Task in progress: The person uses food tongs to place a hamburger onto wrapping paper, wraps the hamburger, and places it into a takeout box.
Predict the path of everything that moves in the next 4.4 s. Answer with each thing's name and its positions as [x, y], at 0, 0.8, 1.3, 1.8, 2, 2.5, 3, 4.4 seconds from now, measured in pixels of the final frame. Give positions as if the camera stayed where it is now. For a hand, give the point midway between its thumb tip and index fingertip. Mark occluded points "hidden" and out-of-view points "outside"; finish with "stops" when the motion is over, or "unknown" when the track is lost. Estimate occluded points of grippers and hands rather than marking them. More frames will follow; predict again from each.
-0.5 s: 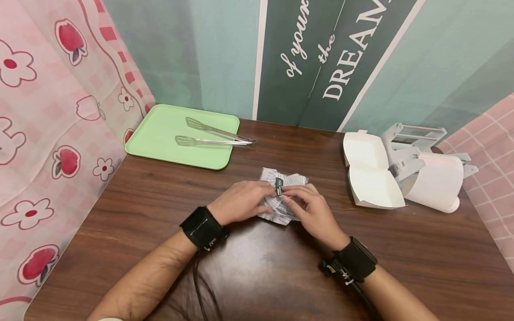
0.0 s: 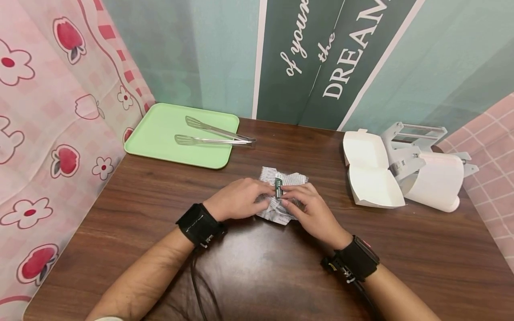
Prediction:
right hand: [286, 203] [286, 208] [286, 210] [287, 222] [288, 223] [310, 204] [347, 195] [371, 205]

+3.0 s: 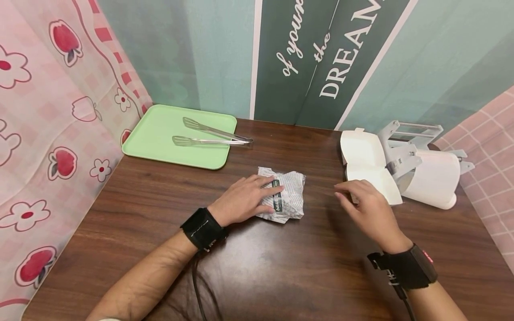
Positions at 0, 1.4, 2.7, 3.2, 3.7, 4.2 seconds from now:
dark green sticker label: [277, 196] [277, 196] [263, 194] [257, 195] stops
paper-wrapped hamburger: [281, 194] [281, 194] [266, 194] [260, 195] stops
white and red clamshell takeout box: [369, 168] [362, 169] [316, 179] stops
left hand: [284, 201] [284, 201] [271, 200] [265, 199] [262, 193] [259, 192]
right hand: [344, 193] [368, 203] [320, 226] [302, 226] [283, 203] [273, 199]

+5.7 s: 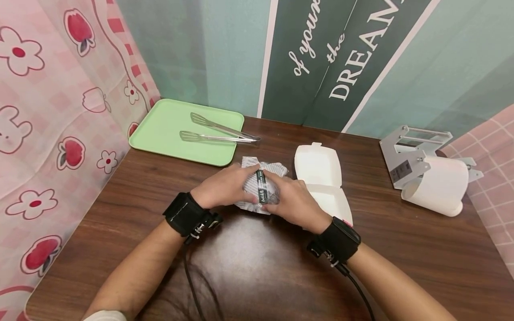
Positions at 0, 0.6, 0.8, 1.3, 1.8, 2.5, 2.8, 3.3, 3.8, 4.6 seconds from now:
dark green sticker label: [262, 186] [280, 184] [290, 184] [310, 190] [329, 199] [332, 207] [331, 208] [328, 209] stops
paper-wrapped hamburger: [263, 185] [280, 183] [289, 183] [309, 188] [327, 199] [328, 206] [328, 208] [325, 209] [325, 210] [322, 206]
left hand: [265, 184] [281, 183] [289, 183] [309, 190] [326, 199] [327, 207] [326, 210] [320, 213] [317, 216] [314, 214]
right hand: [267, 190] [287, 188] [297, 188] [318, 194] [338, 203] [339, 210] [337, 212] [332, 215] [332, 216] [327, 214]

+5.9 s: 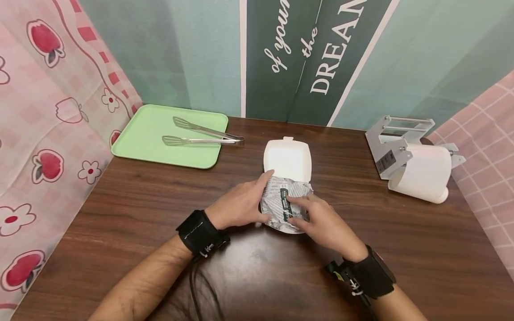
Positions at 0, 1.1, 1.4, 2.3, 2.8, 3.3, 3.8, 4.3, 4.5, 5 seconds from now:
white and red clamshell takeout box: [288, 183] [286, 182] [286, 183] [287, 183] [287, 182] [287, 181] [288, 181] [288, 184] [288, 188] [289, 195]
right hand: [294, 211] [305, 182] [316, 168] [312, 172] [313, 171] [316, 164] [321, 153] [316, 151] [313, 158] [313, 177]

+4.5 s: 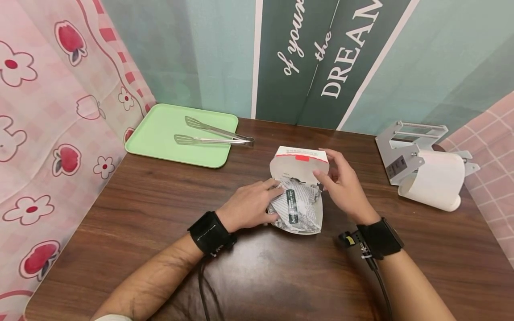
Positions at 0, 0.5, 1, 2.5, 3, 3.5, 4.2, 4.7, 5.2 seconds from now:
paper-wrapped hamburger: [296, 206] [296, 208] [297, 218] hidden hidden hidden hidden hidden hidden
white and red clamshell takeout box: [298, 189] [299, 196] [298, 200] [296, 202] [294, 203] [295, 202] [295, 202] [293, 198] [288, 193]
left hand: [287, 204] [289, 206] [286, 211] [290, 206] [290, 209] [293, 209] [292, 208] [294, 202] [286, 191]
right hand: [324, 160] [323, 180] [320, 200] [311, 212] [306, 210] [306, 209] [306, 212] [307, 206] [301, 194]

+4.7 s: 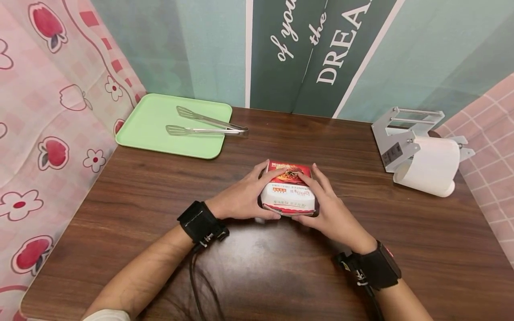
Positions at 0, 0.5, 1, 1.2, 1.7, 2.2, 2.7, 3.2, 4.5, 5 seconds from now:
white and red clamshell takeout box: [288, 189] [283, 184] [280, 182] [279, 181] [280, 181] [280, 181] [280, 180] [279, 179] [282, 179] [277, 182]
left hand: [289, 193] [281, 181] [274, 171] [273, 169] [277, 173] [279, 177] [277, 173] [270, 176] stops
right hand: [303, 196] [296, 185] [290, 181] [290, 182] [289, 180] [291, 179] [290, 178] [291, 179] [297, 175] [294, 176]

